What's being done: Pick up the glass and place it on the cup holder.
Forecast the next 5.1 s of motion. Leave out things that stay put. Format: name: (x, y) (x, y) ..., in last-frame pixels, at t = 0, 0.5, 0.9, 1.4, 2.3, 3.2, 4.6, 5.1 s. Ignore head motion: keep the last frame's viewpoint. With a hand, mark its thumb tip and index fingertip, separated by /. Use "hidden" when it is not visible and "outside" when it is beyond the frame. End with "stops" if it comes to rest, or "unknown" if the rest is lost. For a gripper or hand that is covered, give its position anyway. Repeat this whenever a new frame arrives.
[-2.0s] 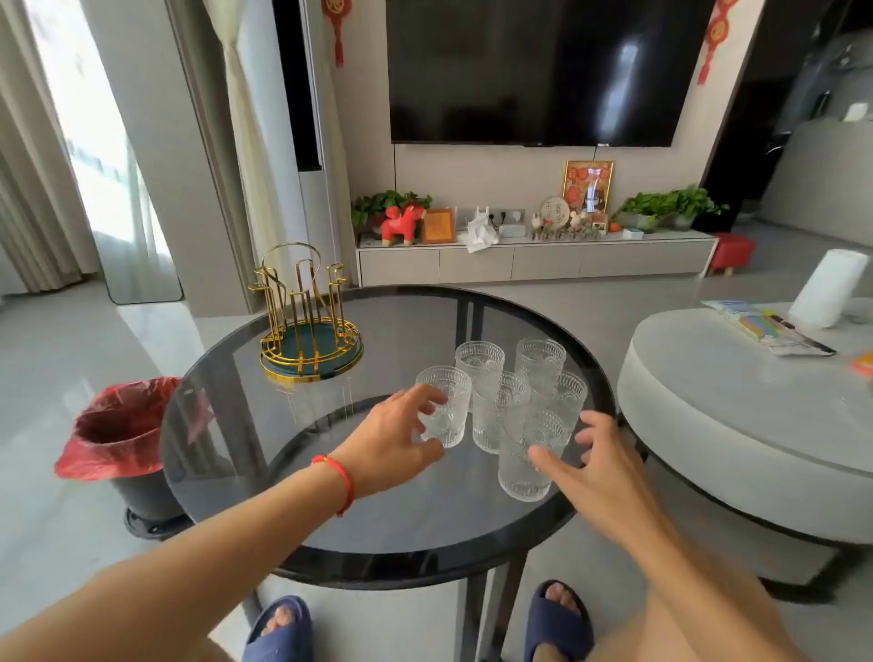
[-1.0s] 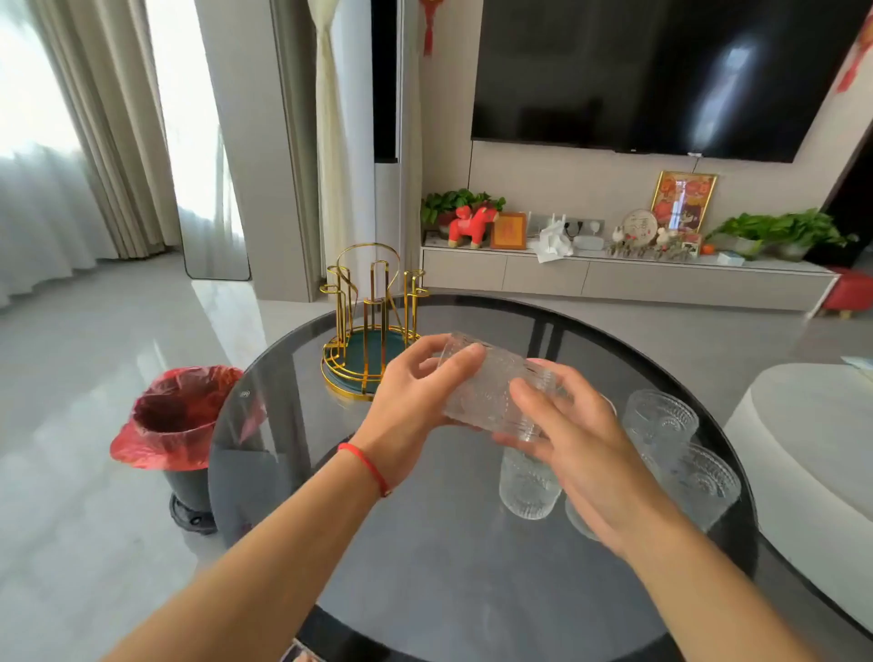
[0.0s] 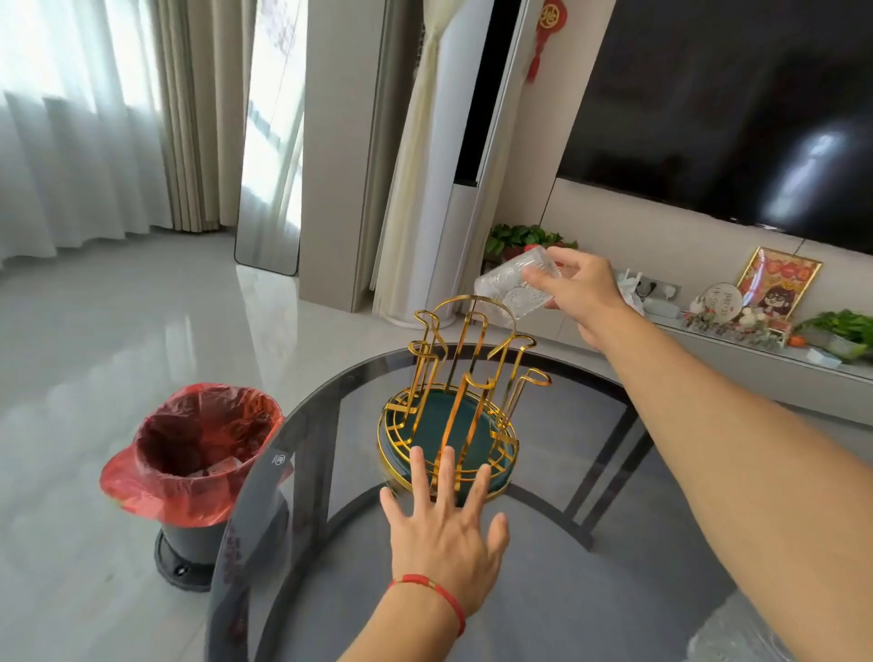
clear embossed glass: (518, 283) (475, 342) stops
clear embossed glass: (734, 636) (734, 636) (734, 636) (734, 636) (615, 583) (547, 281) (414, 344) (419, 342)
left hand: (505, 513)/(486, 456) (506, 513)/(489, 456) (497, 517)/(487, 457) outside/(612, 557) (635, 577)/(596, 554) (473, 534)/(467, 462) (469, 535)/(468, 458) (567, 616)/(569, 543)
right hand: (524, 272)/(544, 252) (476, 345)/(467, 311) (509, 345)/(495, 305) (747, 547)/(713, 535) outside/(685, 592) (573, 288)/(604, 250) (424, 312)/(427, 288) (609, 587)/(579, 549)

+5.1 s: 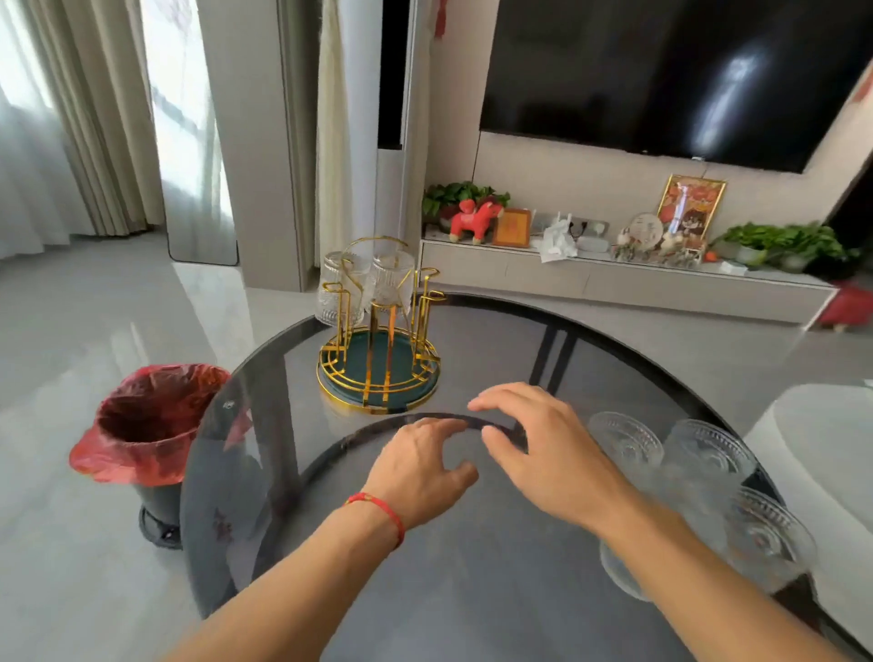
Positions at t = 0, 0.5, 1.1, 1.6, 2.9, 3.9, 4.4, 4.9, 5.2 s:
clear embossed glass: (657, 535) (676, 543) (566, 456) (510, 399) (435, 304) stops
clear embossed glass: (622, 449) (622, 449) (622, 449) (622, 449) (622, 449) (622, 449) (623, 461) (579, 478) (536, 455)
left hand: (472, 463)/(476, 418) (745, 621)/(664, 473) (602, 454)/(538, 406) (451, 357)/(479, 387) (432, 429)/(412, 376) (479, 469)/(469, 415) (663, 507)/(598, 406) (614, 470)/(554, 431) (532, 426)/(509, 437)
right hand: (489, 428)/(469, 409) (723, 436)/(718, 396) (655, 461)/(636, 438) (534, 410)/(542, 374) (418, 285)/(423, 263) (615, 379)/(583, 377) (720, 433)/(693, 424) (661, 463)/(639, 435) (563, 445)/(548, 426)

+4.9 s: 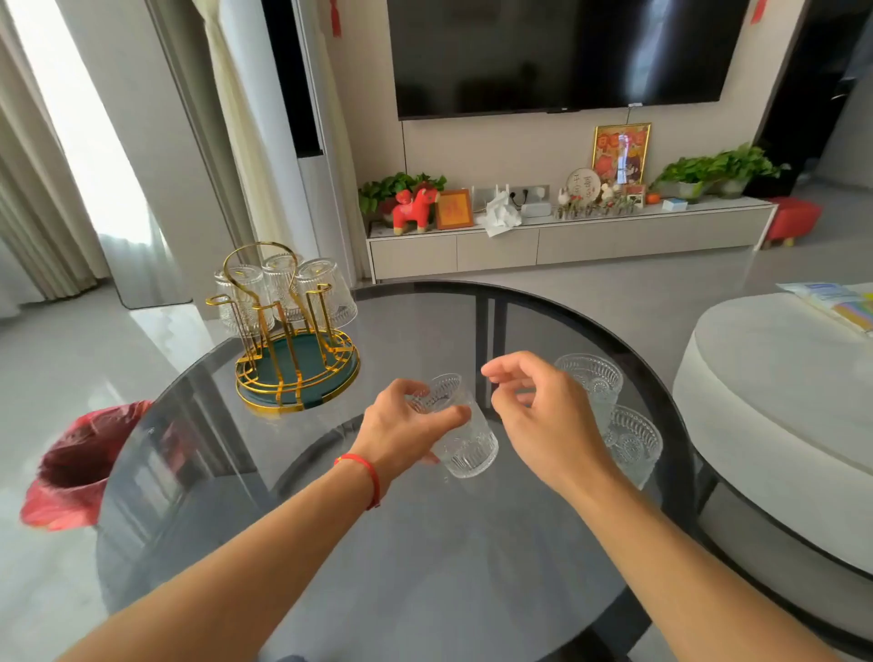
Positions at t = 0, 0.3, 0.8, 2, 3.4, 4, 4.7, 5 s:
clear embossed glass: (456, 426) (413, 413) (394, 369) (231, 328) stops
clear embossed glass: (628, 448) (628, 448) hidden hidden (610, 450) (476, 439) (366, 290) (333, 287)
left hand: (472, 410)/(432, 389) (392, 388)/(390, 404) (336, 433)/(321, 381) (322, 429)/(306, 389) (637, 486)/(584, 398) (483, 446)/(452, 412) (322, 417)/(303, 379) (312, 420)/(301, 381)
right hand: (505, 394)/(483, 374) (425, 398)/(419, 385) (392, 359)/(402, 343) (199, 319)/(218, 283) (655, 398)/(629, 426) (521, 416)/(507, 432) (357, 273)/(390, 251) (313, 271)/(341, 238)

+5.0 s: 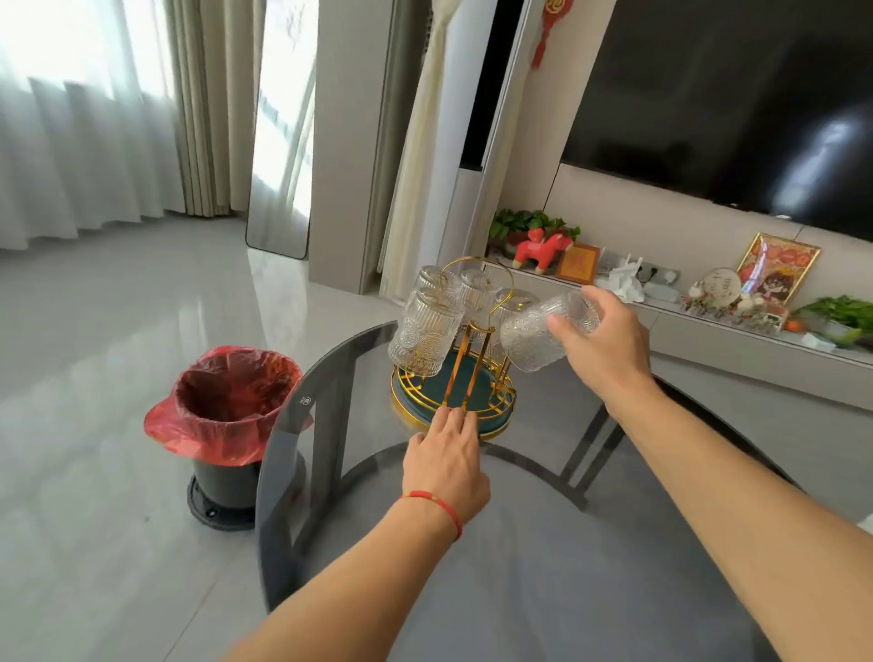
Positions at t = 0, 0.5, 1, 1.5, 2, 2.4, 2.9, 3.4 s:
clear embossed glass: (548, 330) (514, 354) stops
clear embossed glass: (838, 571) (838, 571) (838, 571) (838, 571) (821, 588) (696, 527) (578, 410) (491, 318)
left hand: (476, 459)/(471, 411) (479, 465)/(470, 421) (489, 481)/(486, 428) (674, 587)/(688, 528) outside/(795, 507) (743, 524)/(664, 472) (492, 482)/(485, 414) (492, 466)/(471, 411)
right hand: (551, 311)/(581, 284) (507, 339)/(518, 308) (607, 502)/(608, 450) (817, 564)/(830, 554) outside (732, 524)/(676, 518) (596, 398)/(614, 371) (484, 292)/(513, 256)

